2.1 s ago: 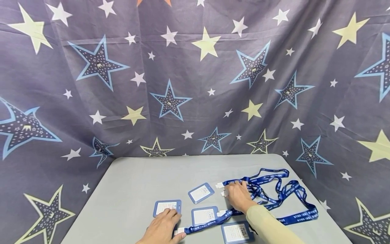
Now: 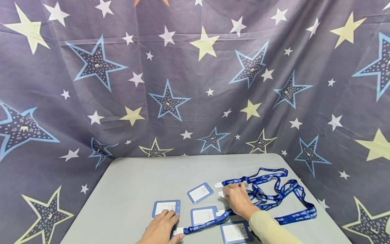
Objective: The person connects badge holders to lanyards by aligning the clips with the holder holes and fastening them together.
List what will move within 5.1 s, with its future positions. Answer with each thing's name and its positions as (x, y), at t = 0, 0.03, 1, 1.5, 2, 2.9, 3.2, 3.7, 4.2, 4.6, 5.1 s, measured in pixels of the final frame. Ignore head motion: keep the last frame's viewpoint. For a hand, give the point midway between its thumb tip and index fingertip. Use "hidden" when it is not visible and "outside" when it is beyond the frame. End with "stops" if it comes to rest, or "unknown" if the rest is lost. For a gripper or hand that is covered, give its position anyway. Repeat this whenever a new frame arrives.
blue lanyard with white clip: (258, 195) (258, 195) (257, 196) (255, 196) (253, 196) (252, 198) (251, 199) (250, 198) (249, 199) stops
left hand: (177, 224) (177, 224) (177, 223) (177, 223) (176, 222) (176, 222) (174, 221) (171, 216) (168, 211) (166, 208) (166, 207)
right hand: (219, 195) (219, 195) (213, 195) (211, 197) (208, 197) (206, 200) (204, 201) (202, 201) (200, 201) stops

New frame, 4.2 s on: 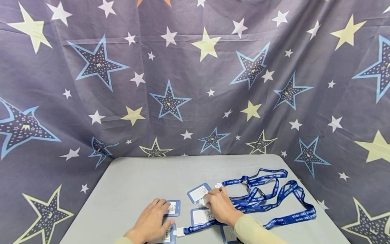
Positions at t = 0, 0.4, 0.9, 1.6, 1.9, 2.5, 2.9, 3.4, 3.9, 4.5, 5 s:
blue lanyard with white clip: (249, 199) (247, 199) (247, 200) (246, 200) (245, 199) (243, 200) (243, 200) (241, 201) (240, 201) stops
right hand: (200, 201) (198, 202) (197, 201) (196, 202) (195, 202) (194, 202) (193, 203) (191, 204) (190, 205) (187, 206) (185, 206)

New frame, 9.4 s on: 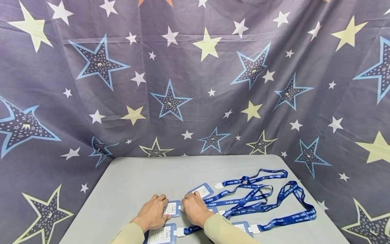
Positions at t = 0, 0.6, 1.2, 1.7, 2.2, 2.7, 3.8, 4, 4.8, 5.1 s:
blue lanyard with white clip: (233, 202) (234, 202) (233, 202) (233, 202) (232, 202) (211, 200) stops
left hand: (166, 207) (165, 208) (165, 208) (165, 206) (167, 204) (170, 204) (179, 206) (181, 206) (185, 210) (187, 211)
right hand: (180, 207) (180, 207) (180, 207) (181, 204) (184, 202) (188, 202) (201, 203) (203, 203) (210, 196) (212, 193)

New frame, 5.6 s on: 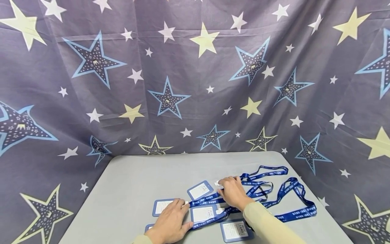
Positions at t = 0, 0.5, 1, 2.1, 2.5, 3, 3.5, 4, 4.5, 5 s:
left hand: (186, 212) (187, 212) (186, 211) (185, 211) (186, 210) (187, 204) (190, 195) (190, 188) (191, 189) (191, 192)

